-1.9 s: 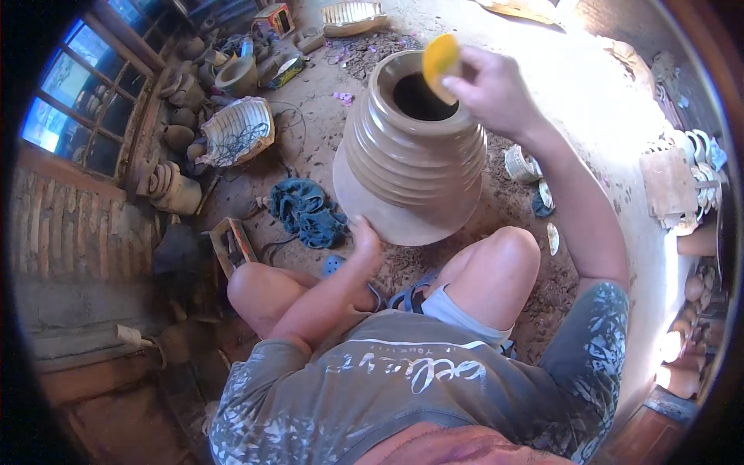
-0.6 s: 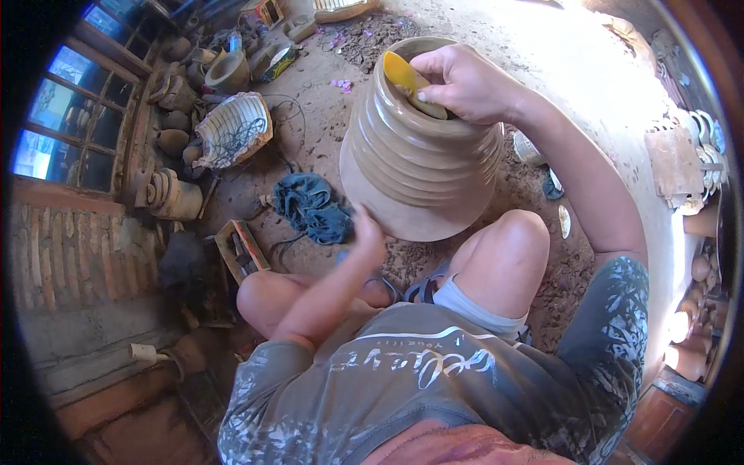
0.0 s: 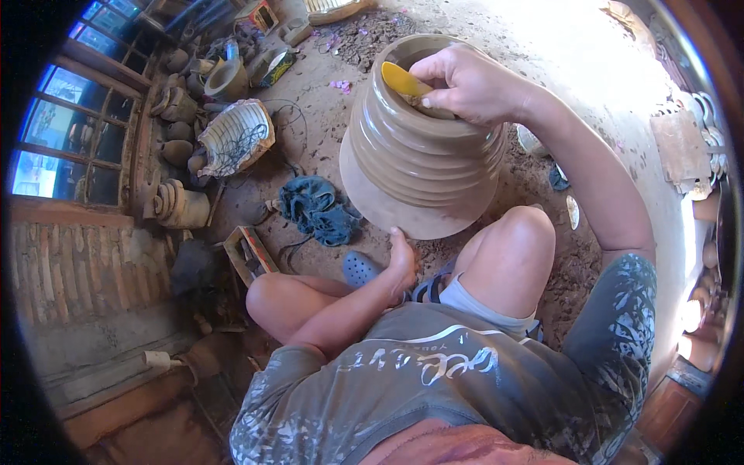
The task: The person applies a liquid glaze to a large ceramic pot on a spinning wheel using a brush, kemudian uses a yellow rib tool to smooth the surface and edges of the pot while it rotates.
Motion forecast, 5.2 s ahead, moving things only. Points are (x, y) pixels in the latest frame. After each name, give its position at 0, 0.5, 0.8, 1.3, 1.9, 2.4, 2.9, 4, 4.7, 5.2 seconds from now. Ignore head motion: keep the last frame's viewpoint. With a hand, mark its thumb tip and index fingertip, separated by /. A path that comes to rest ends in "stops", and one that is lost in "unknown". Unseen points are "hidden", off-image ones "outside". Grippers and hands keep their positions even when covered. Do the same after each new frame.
yellow curved rib tool: (409, 86) (402, 93) (389, 85) (393, 81) (390, 96) (419, 63) (502, 29) (383, 76) (403, 100) (395, 106)
left hand: (384, 218)/(394, 223) (390, 224)/(403, 231) (338, 183)/(357, 186) (332, 183)/(348, 188) (340, 187)/(352, 190) (353, 196)/(348, 196) (358, 198)/(354, 201) (384, 220)/(396, 224) (337, 184)/(357, 186) (337, 181)/(355, 183)
right hand: (432, 102)/(411, 95) (430, 106)/(413, 99) (416, 100)/(399, 92) (416, 94)/(400, 87) (418, 108)/(402, 102) (443, 72)/(421, 67) (503, 30)/(492, 15) (406, 89)/(391, 79) (423, 112)/(404, 106) (422, 117)/(403, 112)

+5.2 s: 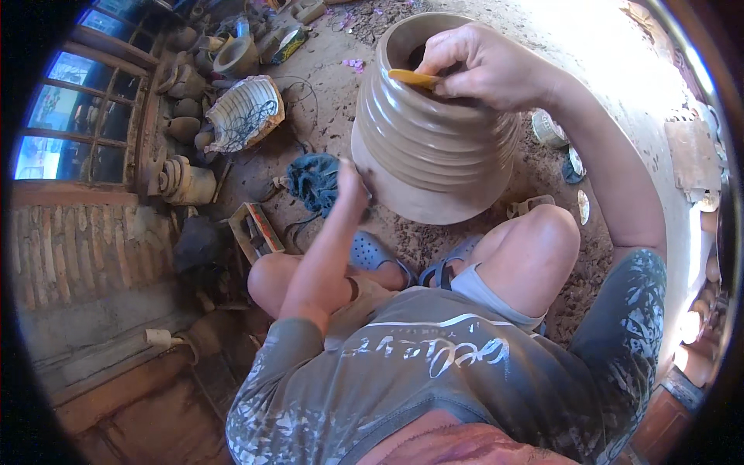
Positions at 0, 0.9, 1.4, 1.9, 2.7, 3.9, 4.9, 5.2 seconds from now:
yellow curved rib tool: (413, 79) (426, 84) (426, 78) (431, 84) (415, 72) (440, 76) (427, 78) (432, 81)
left hand: (346, 160)/(365, 163) (384, 195)/(395, 201) (388, 196)/(395, 206) (386, 200)/(397, 209) (340, 176)/(361, 181) (397, 215)/(407, 228) (383, 208)/(394, 213) (344, 176)/(361, 181)
right hand: (440, 91)/(421, 85) (456, 98)/(438, 95) (460, 94)/(444, 91) (461, 101)/(450, 91) (457, 84)/(427, 82) (470, 91)/(463, 83) (466, 94)/(450, 84) (469, 94)/(446, 87)

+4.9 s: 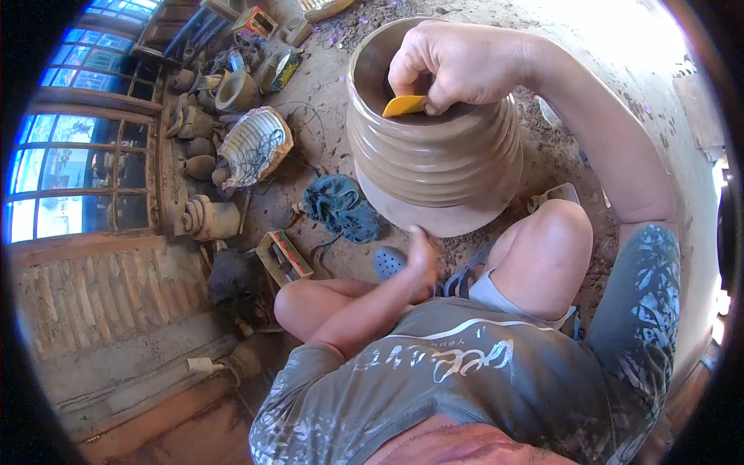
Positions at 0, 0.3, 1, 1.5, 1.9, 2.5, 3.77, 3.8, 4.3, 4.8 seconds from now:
yellow curved rib tool: (405, 106) (410, 108) (415, 113) (451, 60) (468, 23) (431, 90) (423, 95) (422, 95) (417, 102) (420, 95)
large ribbed clay pot: (434, 122) (436, 123) (437, 120) (442, 110) (444, 106) (439, 112) (434, 119) (434, 120) (426, 122) (427, 120)
round pottery wheel: (434, 215) (436, 216) (443, 214) (447, 202) (444, 194) (441, 197) (433, 207) stops
left hand: (401, 219)/(413, 221) (359, 194)/(377, 195) (401, 216)/(421, 222) (393, 206)/(392, 205) (430, 217)/(435, 221) (390, 197)/(402, 200) (416, 216)/(425, 221) (405, 211)/(416, 214) (401, 212)/(413, 214) (395, 209)/(406, 213)
right hand: (444, 113)/(428, 107) (447, 113)/(424, 110) (452, 118)/(429, 118) (479, 66)/(454, 62) (471, 14)/(459, 9) (446, 89)/(439, 85) (440, 100)/(416, 96) (439, 101)/(415, 97) (440, 109)/(419, 108) (445, 96)/(424, 102)

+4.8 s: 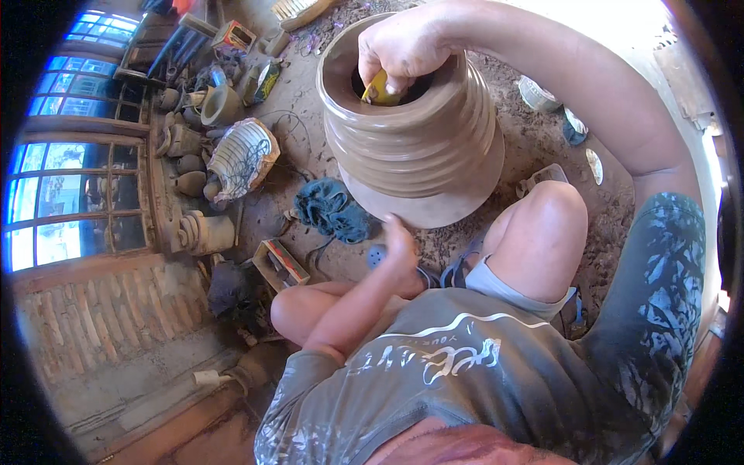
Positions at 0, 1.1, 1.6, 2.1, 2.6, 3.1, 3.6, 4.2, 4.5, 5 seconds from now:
yellow curved rib tool: (379, 90) (374, 91) outside (538, 41) (553, 86) outside (336, 39) (356, 73) (350, 90) (350, 93)
large ribbed clay pot: (407, 114) (405, 115) (418, 101) (430, 88) (425, 95) (419, 96) (414, 95) (418, 103) (414, 107) (414, 108)
round pottery wheel: (422, 206) (424, 207) (429, 199) (435, 186) (431, 191) (432, 192) (431, 188) (426, 195) stops
left hand: (382, 210)/(394, 212) (368, 201)/(359, 205) (359, 189)/(351, 187) (405, 201)/(394, 198) (393, 207)/(386, 205) (416, 210)/(434, 216) (345, 186)/(362, 182) (344, 188)/(359, 185) (397, 212)/(414, 212) (397, 212)/(412, 215)
right hand: (406, 87)/(386, 96) (400, 94)/(380, 98) outside (528, 165)/(527, 163) (570, 80)/(563, 77) outside (361, 49)/(352, 35) (377, 82)/(365, 75) (383, 98)/(364, 93) (380, 97)/(369, 95)

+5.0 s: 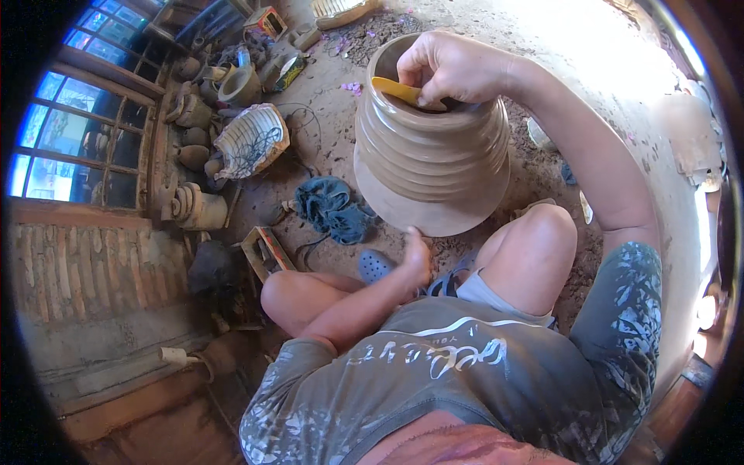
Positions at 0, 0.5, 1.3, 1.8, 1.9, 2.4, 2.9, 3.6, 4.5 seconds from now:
yellow curved rib tool: (402, 93) (407, 95) (414, 98) (412, 105) (411, 107) (415, 105) (420, 109) (425, 110) (452, 105)
large ribbed clay pot: (431, 126) (434, 128) (435, 127) (434, 130) (433, 131) (430, 129) (429, 131) (431, 131) (408, 133)
round pottery wheel: (428, 213) (427, 214) (432, 213) (428, 216) (427, 219) (427, 219) (424, 221) (430, 220) (444, 199)
left hand: (399, 218)/(410, 225) (402, 219)/(412, 228) (347, 183)/(360, 186) (343, 184)/(360, 189) (376, 205)/(389, 212) (370, 204)/(387, 208) (370, 204)/(381, 208) (381, 210)/(390, 213) (413, 241)/(378, 196)
right hand: (427, 102)/(418, 98) (437, 104)/(416, 101) (439, 107)/(419, 106) (440, 112)/(425, 109) (442, 115)/(427, 112) (442, 113)/(430, 110) (453, 115)/(435, 115) (446, 114)/(424, 115) (465, 95)/(451, 89)

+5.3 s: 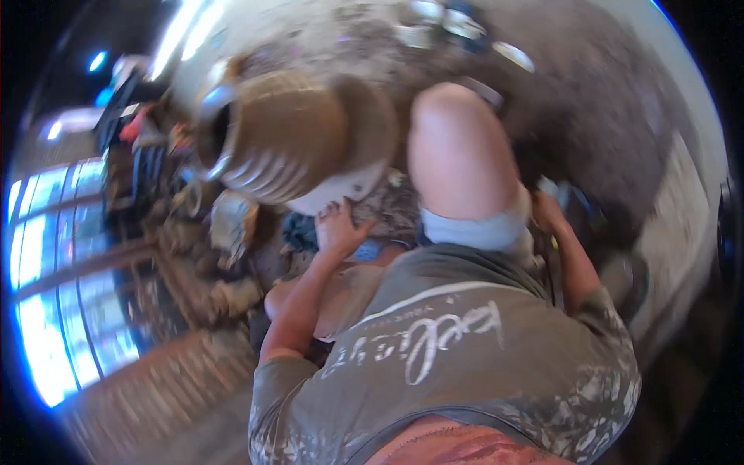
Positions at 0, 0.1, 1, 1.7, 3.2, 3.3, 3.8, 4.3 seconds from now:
yellow curved rib tool: (521, 210) (533, 215) (550, 245) (550, 245) (550, 245) (550, 245) (550, 245) hidden
large ribbed clay pot: (273, 137) (268, 137) (270, 127) (300, 113) (267, 136) (267, 136) (270, 133) (301, 133)
small yellow rectangular scraper: hidden hidden (561, 246) (561, 246) (561, 246) (561, 246) (554, 245) (566, 48)
left hand: (372, 225)/(339, 200) (382, 223)/(356, 191) (344, 213)/(306, 190) (409, 194)/(382, 157) (345, 228)/(324, 204) (357, 229)/(337, 202) (357, 225)/(338, 201) (350, 223)/(343, 200)
right hand: (528, 202)/(530, 199) (535, 211)/(534, 207) (513, 170)/(514, 165) (525, 177)/(528, 174) (568, 218)/(570, 217) (568, 233)/(569, 230) (564, 249)/(565, 245) (574, 65)/(574, 57)

